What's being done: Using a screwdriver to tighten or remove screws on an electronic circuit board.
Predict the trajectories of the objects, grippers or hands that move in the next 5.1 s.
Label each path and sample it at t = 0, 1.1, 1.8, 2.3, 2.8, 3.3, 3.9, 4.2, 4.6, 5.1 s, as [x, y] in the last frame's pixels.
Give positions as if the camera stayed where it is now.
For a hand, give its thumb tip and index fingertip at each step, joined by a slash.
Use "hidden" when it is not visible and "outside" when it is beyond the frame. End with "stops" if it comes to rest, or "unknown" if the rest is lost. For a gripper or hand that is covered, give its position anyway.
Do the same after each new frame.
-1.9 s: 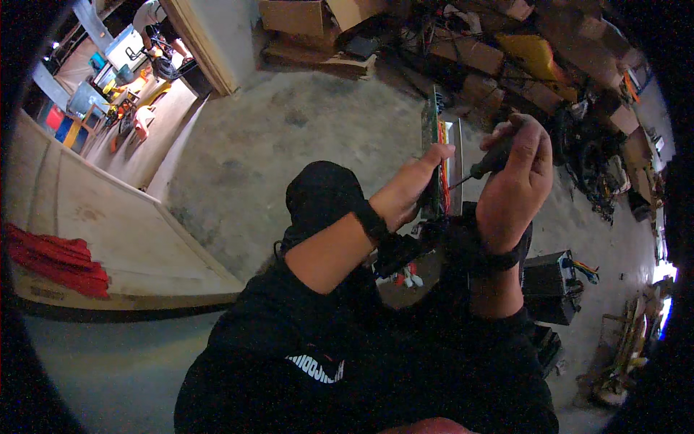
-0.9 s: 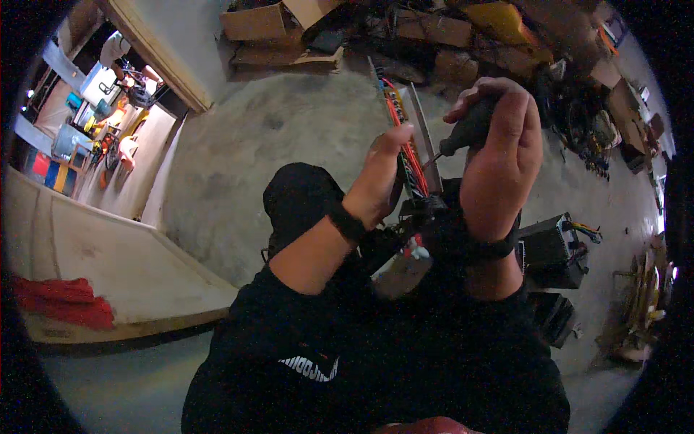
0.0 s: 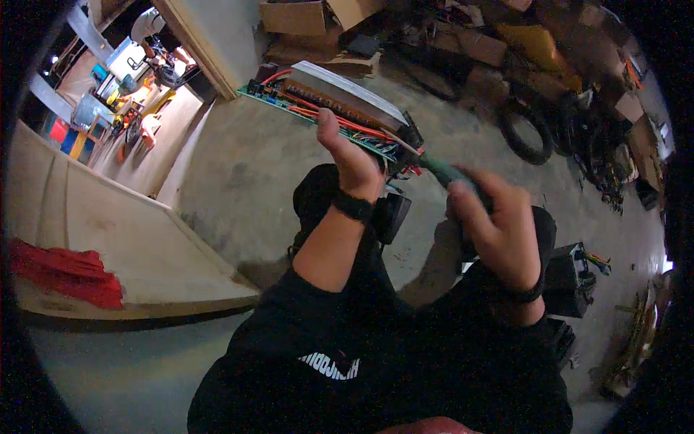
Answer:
green circuit board with aluminum heatsink: [336, 110] [323, 117] [324, 119] [318, 123] [310, 116] [325, 119] stops
green-handled screwdriver: [432, 164] [428, 190] [434, 190] [436, 191] [419, 186] [416, 184] [416, 181] [416, 182] [418, 181] [419, 177]
left hand: [314, 111]/[343, 91] [307, 135]/[333, 96] [322, 143]/[327, 102] [365, 165]/[345, 122] [297, 140]/[326, 105] [307, 121]/[340, 101] [307, 113]/[340, 98] [312, 116]/[341, 103] [311, 114]/[344, 97] [306, 115]/[343, 93]
right hand: [462, 185]/[460, 176] [440, 200]/[440, 211] [444, 198]/[446, 209] [449, 194]/[431, 212] [434, 184]/[408, 209] [426, 185]/[407, 206] [427, 181]/[410, 204] [426, 182]/[412, 204] [428, 181]/[414, 202] [426, 177]/[419, 199]

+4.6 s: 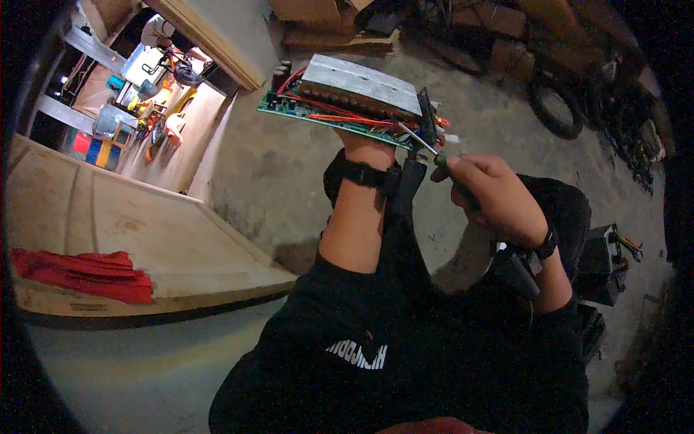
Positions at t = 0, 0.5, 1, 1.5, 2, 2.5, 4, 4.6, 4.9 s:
green circuit board with aluminum heatsink: [349, 102] [346, 101] [353, 99] [351, 97] [352, 95] [365, 96] [368, 85] [367, 87] [373, 82]
green-handled screwdriver: [442, 161] [444, 156] [448, 153] [453, 151] [449, 151] [465, 143] stops
left hand: [326, 98]/[359, 77] [321, 99]/[357, 73] [322, 100]/[363, 74] [330, 96]/[360, 72] [330, 95]/[360, 70] [336, 92]/[370, 69] [336, 88]/[371, 61] [344, 90]/[371, 67] [349, 83]/[375, 64]
right hand: [453, 160]/[440, 183] [451, 156]/[446, 180] [456, 153]/[449, 178] [466, 152]/[450, 171] [452, 157]/[454, 173] [470, 151]/[479, 149] [480, 148]/[472, 147] [482, 151]/[471, 165] [472, 156]/[469, 158]

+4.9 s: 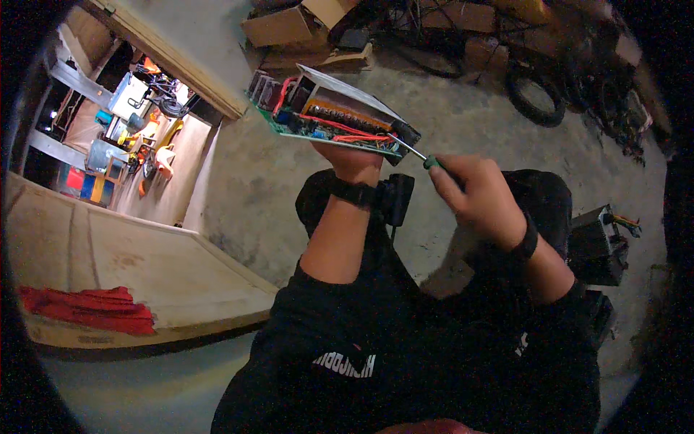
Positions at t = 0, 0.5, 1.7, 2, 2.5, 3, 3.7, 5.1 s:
right hand: [434, 176]/[432, 176] [440, 163]/[446, 176] [439, 174]/[444, 182] [439, 174]/[448, 184] [444, 172]/[444, 190] [440, 176]/[446, 162] [445, 170]/[454, 165] [448, 166]/[443, 186]

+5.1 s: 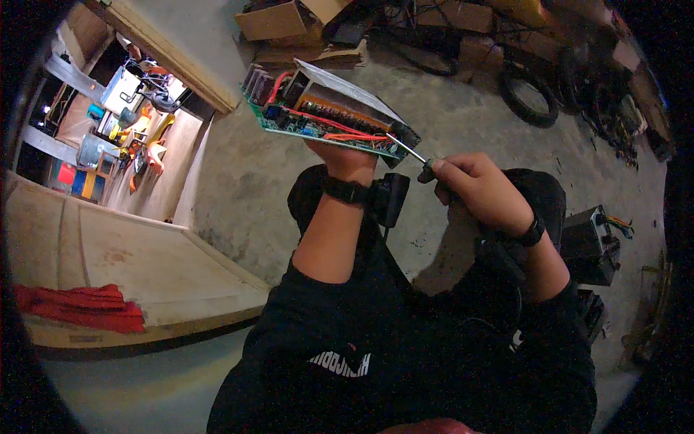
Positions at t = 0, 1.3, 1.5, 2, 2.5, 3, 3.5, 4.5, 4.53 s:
left hand: [298, 113]/[324, 88] [300, 124]/[324, 95] [342, 121]/[334, 99] [301, 115]/[329, 92] [302, 117]/[330, 93] [303, 117]/[329, 89] [306, 117]/[332, 93] [380, 120]/[349, 101] [380, 119]/[348, 101]
right hand: [435, 163]/[429, 183] [440, 162]/[436, 189] [440, 164]/[439, 194] [440, 165]/[445, 188] [434, 174]/[446, 173] [433, 177]/[434, 199] [436, 176]/[439, 166] [438, 169]/[438, 170] [438, 168]/[438, 174]

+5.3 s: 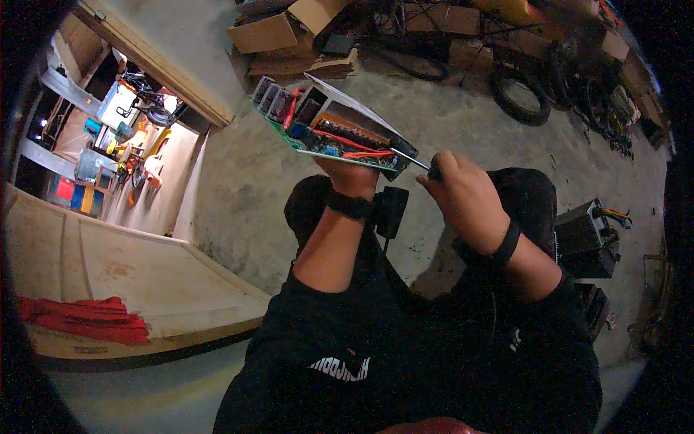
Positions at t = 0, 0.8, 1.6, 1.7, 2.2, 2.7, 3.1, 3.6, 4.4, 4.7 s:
left hand: [376, 135]/[337, 111] [349, 125]/[335, 110] [310, 117]/[331, 103] [311, 115]/[327, 102] [308, 120]/[323, 104] [307, 121]/[328, 108] [306, 122]/[331, 108] [306, 126]/[330, 108] [372, 134]/[338, 115] [319, 126]/[332, 112]
right hand: [426, 181]/[443, 173] [432, 184]/[430, 169] [431, 186]/[416, 153] [430, 181]/[420, 150] [427, 184]/[421, 156] [429, 181]/[424, 163] [431, 188]/[429, 170] [432, 179]/[428, 168] [431, 182]/[429, 171] [431, 178]/[428, 155]

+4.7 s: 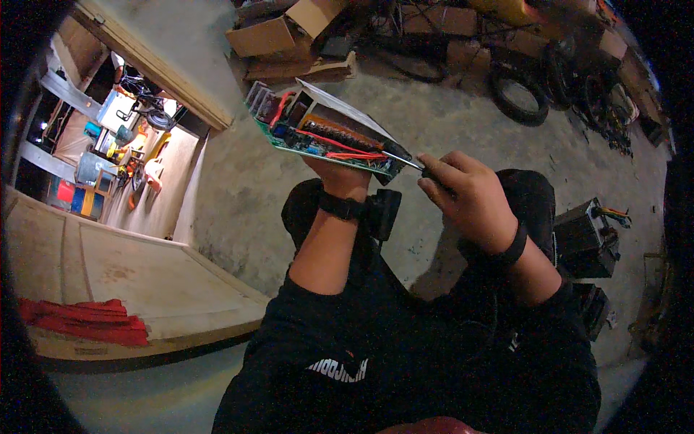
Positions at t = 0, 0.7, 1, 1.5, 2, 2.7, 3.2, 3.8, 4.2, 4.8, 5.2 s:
green circuit board with aluminum heatsink: [325, 129] [327, 129] [323, 129] [328, 129] [331, 133] [367, 142] [395, 134] [359, 131] [314, 128] stops
green-handled screwdriver: [426, 173] [422, 175] [421, 175] [424, 176] [449, 173] [434, 159] [440, 156] [434, 156] [438, 153] [420, 155] [423, 157]
left hand: [315, 128]/[328, 113] [300, 124]/[319, 110] [292, 128]/[313, 108] [326, 120]/[324, 111] [379, 137]/[359, 121] [335, 134]/[363, 109] [379, 126]/[378, 121] [335, 123]/[352, 108] [290, 129]/[313, 106] [295, 128]/[318, 101] [358, 122]/[331, 102]
right hand: [430, 181]/[428, 157] [425, 185]/[425, 173] [425, 185]/[425, 171] [423, 180]/[427, 178] [421, 165]/[426, 162] [407, 154]/[405, 160] [418, 149]/[414, 159] [412, 158]/[410, 156] [435, 168]/[421, 133] [431, 171]/[426, 150] [432, 165]/[428, 154]

